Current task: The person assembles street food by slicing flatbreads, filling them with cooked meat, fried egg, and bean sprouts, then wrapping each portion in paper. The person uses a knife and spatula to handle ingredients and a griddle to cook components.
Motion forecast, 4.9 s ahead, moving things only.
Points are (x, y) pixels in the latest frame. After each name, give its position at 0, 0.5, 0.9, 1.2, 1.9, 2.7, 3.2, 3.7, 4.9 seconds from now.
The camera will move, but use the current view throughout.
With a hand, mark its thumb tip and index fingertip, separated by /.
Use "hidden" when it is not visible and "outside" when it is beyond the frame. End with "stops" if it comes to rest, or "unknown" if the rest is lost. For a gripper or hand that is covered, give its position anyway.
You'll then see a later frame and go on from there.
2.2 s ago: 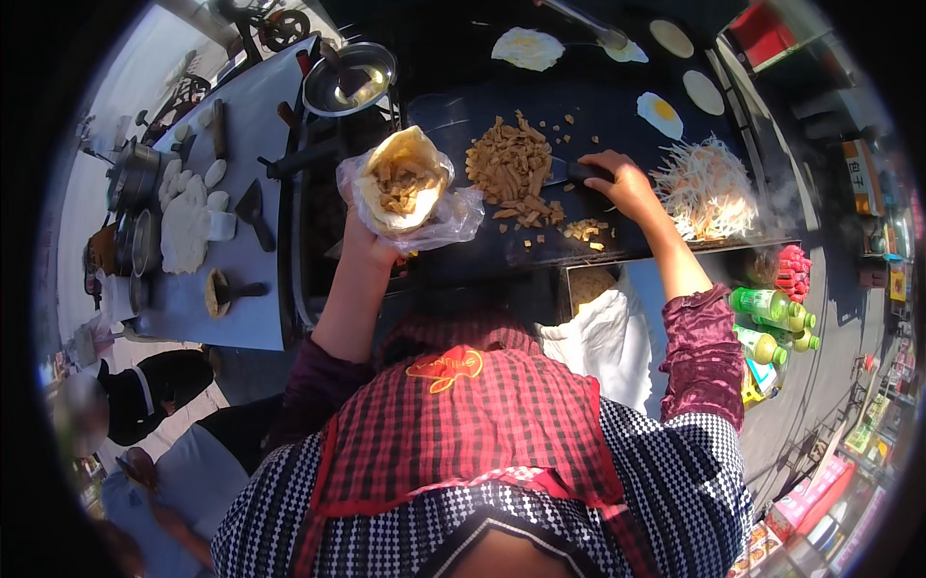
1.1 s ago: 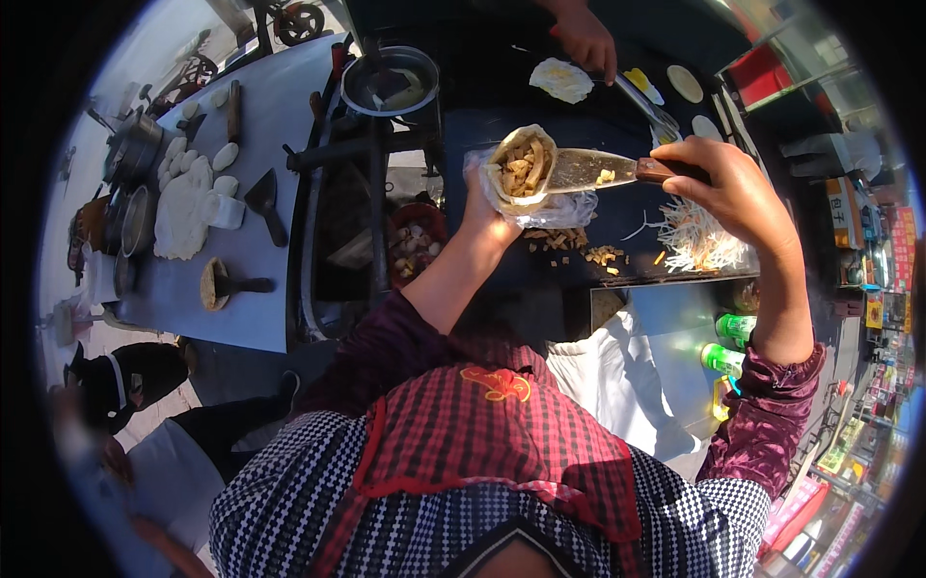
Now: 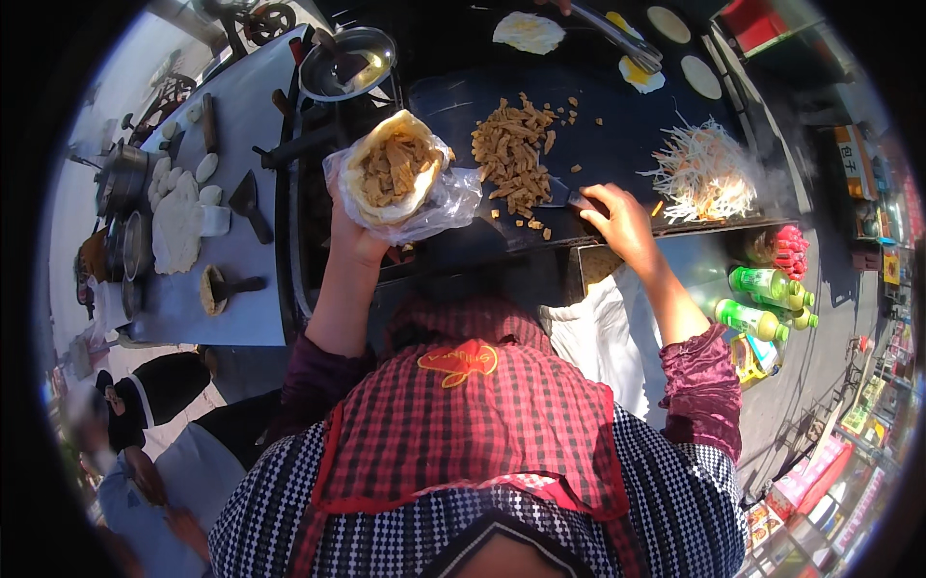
meat-filled flatbread in clear plastic bag: (395, 173) (451, 182) (501, 132) (484, 124) (372, 165) (398, 179) (398, 254) (519, 356) (645, 413)
metal spatula with wooden handle: (570, 195) (576, 163) (534, 146) (523, 169) (610, 195) (516, 218) (499, 196) stops
left hand: (342, 155)/(392, 138) (401, 156)/(452, 145) (463, 112)/(499, 103) (449, 107)/(488, 95) (330, 158)/(370, 134) (350, 163)/(392, 138) (384, 194)/(428, 196) (528, 301)/(550, 326) (650, 425)/(669, 406)
right hand: (584, 212)/(586, 190) (593, 194)/(595, 163) (566, 211)/(557, 169) (570, 232)/(550, 192) (632, 225)/(630, 208) (519, 247)/(515, 224) (415, 261)/(412, 224) (485, 373)/(557, 347) (646, 434)/(647, 422)

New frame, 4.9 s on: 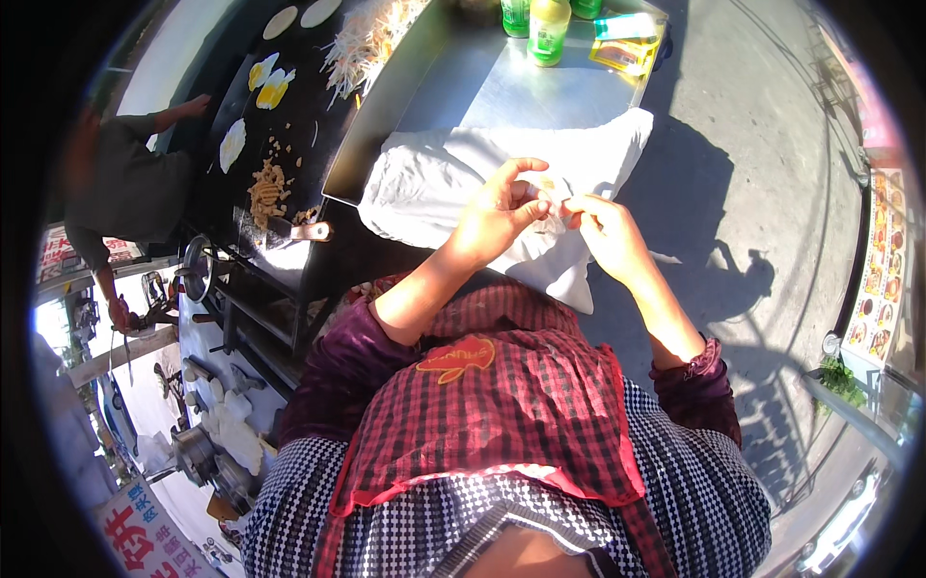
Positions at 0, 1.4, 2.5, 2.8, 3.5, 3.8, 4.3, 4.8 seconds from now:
clear plastic bag: hidden hidden hidden hidden (580, 283) (582, 295) (596, 253) (609, 277)
left hand: (546, 205)/(545, 169) (501, 232)/(509, 224) (532, 316)/(549, 312) (605, 332)/(618, 322) (575, 293)/(564, 275) (570, 286)/(569, 298) (569, 283)/(575, 289) (574, 302)/(580, 304)
right hand: (579, 216)/(563, 206) (530, 225)/(537, 227) (599, 250)/(606, 244) (585, 282)/(587, 280) (578, 287)/(572, 282) (587, 287)/(579, 281) (602, 287)/(609, 284) (607, 318)/(611, 325)

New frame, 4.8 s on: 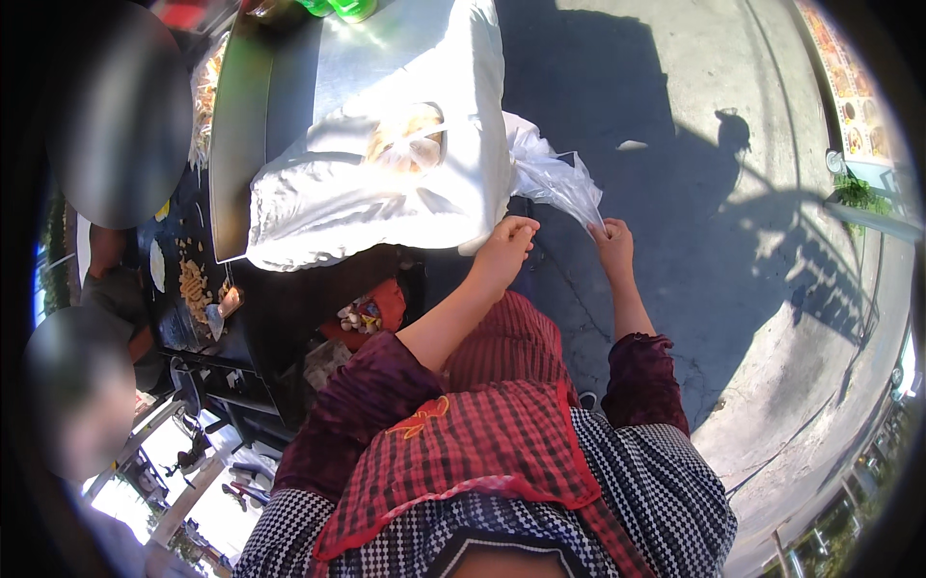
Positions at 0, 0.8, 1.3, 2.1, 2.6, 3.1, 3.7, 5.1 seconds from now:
clear plastic bag: (561, 181) (352, 436) (288, 449) (354, 500) (355, 484) (355, 492) (352, 501) (364, 506)
round slit flatbread: hidden (325, 526) (325, 526) (334, 518) (334, 503) (335, 505) (357, 492) (355, 502)
black scraper blade: hidden hidden (308, 527) (325, 507) (308, 479) (296, 477) stops
left hand: (528, 227)/(538, 225) (332, 407)/(338, 391) (282, 443)/(287, 450) (361, 516)/(345, 519) (356, 503)/(344, 500) (363, 511)/(348, 510) (365, 529)/(354, 531) (377, 522)/(370, 516)
right hand: (589, 226)/(599, 232) (423, 356)/(406, 345) (281, 406)/(280, 401) (318, 478)/(313, 476) (318, 455)/(305, 457) (327, 504)/(322, 492) (343, 494)/(329, 473) (343, 499)/(340, 495)

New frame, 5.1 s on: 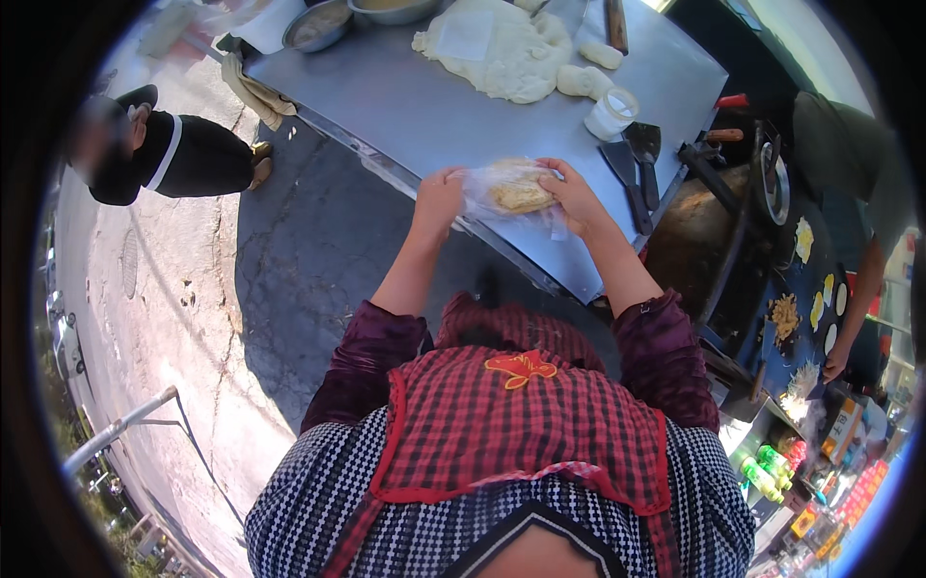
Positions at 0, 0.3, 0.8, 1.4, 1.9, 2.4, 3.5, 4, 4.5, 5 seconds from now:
metal spatula with wooden handle: (762, 368) (762, 368) (762, 368) (762, 368) (762, 368) (780, 352) (831, 341) (817, 348) (816, 351) (809, 367)
clear plastic bag: (503, 197) (514, 203) (551, 220) (620, 266) (709, 274) (778, 305) (798, 290) (790, 313) (792, 324) (808, 293)
round slit flatbread: (518, 188) (544, 198) (584, 222) (672, 258) (744, 307) (793, 317) (817, 298) (823, 330) (826, 342) (822, 302)
fried egg: (803, 240) (803, 240) (803, 240) (803, 240) (803, 240) (803, 240) (835, 312) (819, 333) (818, 343) (806, 299)
left hand: (459, 184)/(469, 174) (466, 172)/(486, 173) (506, 155)/(579, 176) (630, 187)/(669, 220) (727, 232)/(744, 269) (776, 262)/(788, 280) (809, 258)/(816, 271) (811, 314)/(817, 305) (817, 319)/(818, 319) (822, 262)/(821, 272)
right hand: (538, 179)/(534, 164) (572, 186)/(559, 174) (617, 232)/(601, 208) (682, 287)/(679, 257) (729, 357)/(742, 350) (769, 373)/(777, 369) (826, 355)/(832, 344) (816, 365)/(822, 353) (821, 369)/(821, 354) (801, 388)/(809, 378)

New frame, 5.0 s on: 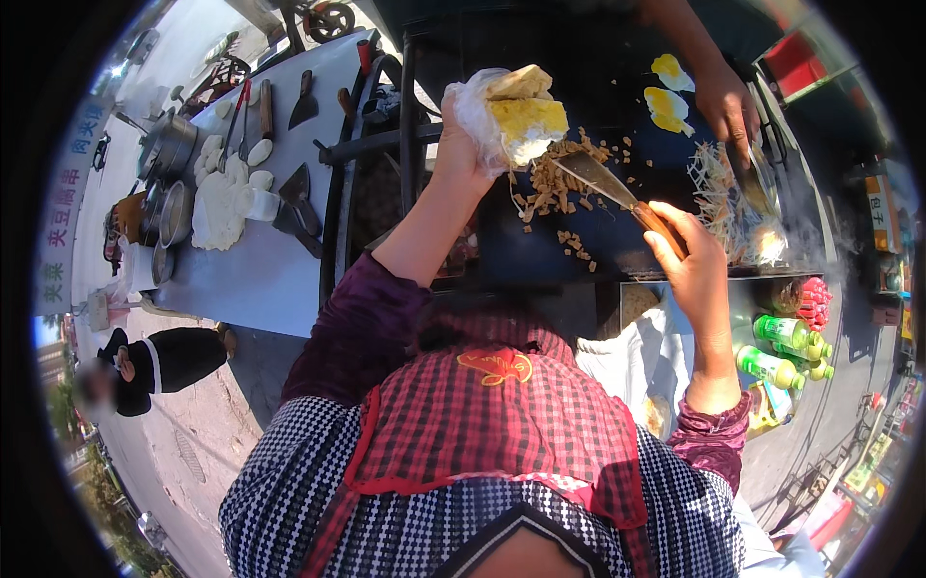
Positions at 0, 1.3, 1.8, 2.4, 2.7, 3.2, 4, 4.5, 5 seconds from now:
metal spatula with wooden handle: (622, 197) (668, 228) (596, 184) (587, 154) (593, 146) (642, 183) (542, 147) (557, 146) (542, 165)
clear plastic bag: (485, 127) (388, 199) (429, 195) (521, 192) (489, 189) (459, 169) (387, 211) (412, 208) (495, 170)
round slit flatbread: (521, 107) (421, 176) (461, 174) (551, 177) (515, 165) (487, 153) (410, 189) (437, 184) (517, 139)
fried egg: (528, 126) (435, 196) (473, 191) (576, 181) (535, 194) (519, 150) (448, 176) (470, 178) (547, 147)
pile of cooked meat strips: (561, 179) (561, 179) (561, 179) (541, 175) (534, 194) stops
left hand: (445, 82)/(508, 78) (378, 165)/(423, 146) (414, 157)/(457, 144) (512, 138)/(560, 135) (489, 141)/(528, 137) (496, 164)/(493, 126) (372, 184)/(403, 157) (396, 172)/(433, 154) (480, 125)/(523, 117)
right hand: (646, 237)/(655, 209) (679, 246)/(685, 231) (614, 193)/(615, 172) (619, 158)/(609, 138) (632, 161)/(625, 133) (673, 216)/(674, 191) (563, 153)/(554, 137) (583, 158)/(574, 136) (601, 206)/(573, 174)

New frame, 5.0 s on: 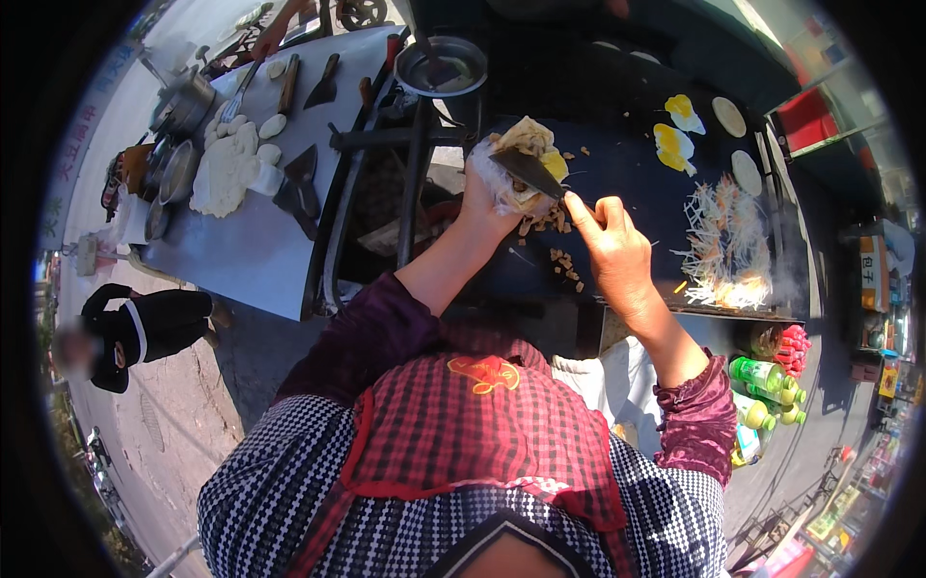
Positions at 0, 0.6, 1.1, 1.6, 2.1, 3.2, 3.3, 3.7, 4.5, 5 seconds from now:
metal spatula with wooden handle: (547, 182) (533, 154) (580, 167) (652, 254) (536, 216) (536, 204) (535, 209) (562, 175) (535, 243) (628, 269)
clear plastic bag: (501, 181) (407, 194) (388, 208) (388, 204) (373, 229) (492, 193) (491, 192) (411, 189) (368, 211) (370, 208)
round slit flatbread: (527, 155) (432, 172) (415, 189) (415, 185) (397, 204) (521, 167) (519, 167) (437, 168) (389, 190) (393, 188)
fried egg: (554, 166) (468, 167) (452, 182) (452, 181) (435, 196) (551, 176) (548, 177) (469, 158) (422, 180) (427, 180)
pile of cooked meat strips: (547, 221) (547, 221) (547, 221) (547, 221) (490, 220) hidden hidden (420, 180) (359, 195) (372, 194)
left hand: (494, 135)/(535, 135) (391, 157)/(433, 144) (378, 170)/(418, 157) (372, 168)/(414, 155) (374, 192)/(396, 173) (497, 144)/(530, 142) (493, 145)/(526, 143) (401, 151)/(441, 137) (355, 173)/(402, 159) (361, 169)/(407, 160)
right hand: (596, 230)/(574, 195) (551, 180)/(550, 161) (585, 192)/(591, 182) (672, 273)/(675, 251) (564, 229)/(554, 205) (571, 262)/(550, 221) (576, 273)/(552, 229) (576, 211)/(577, 184) (549, 257)/(551, 234) (641, 308)/(651, 281)

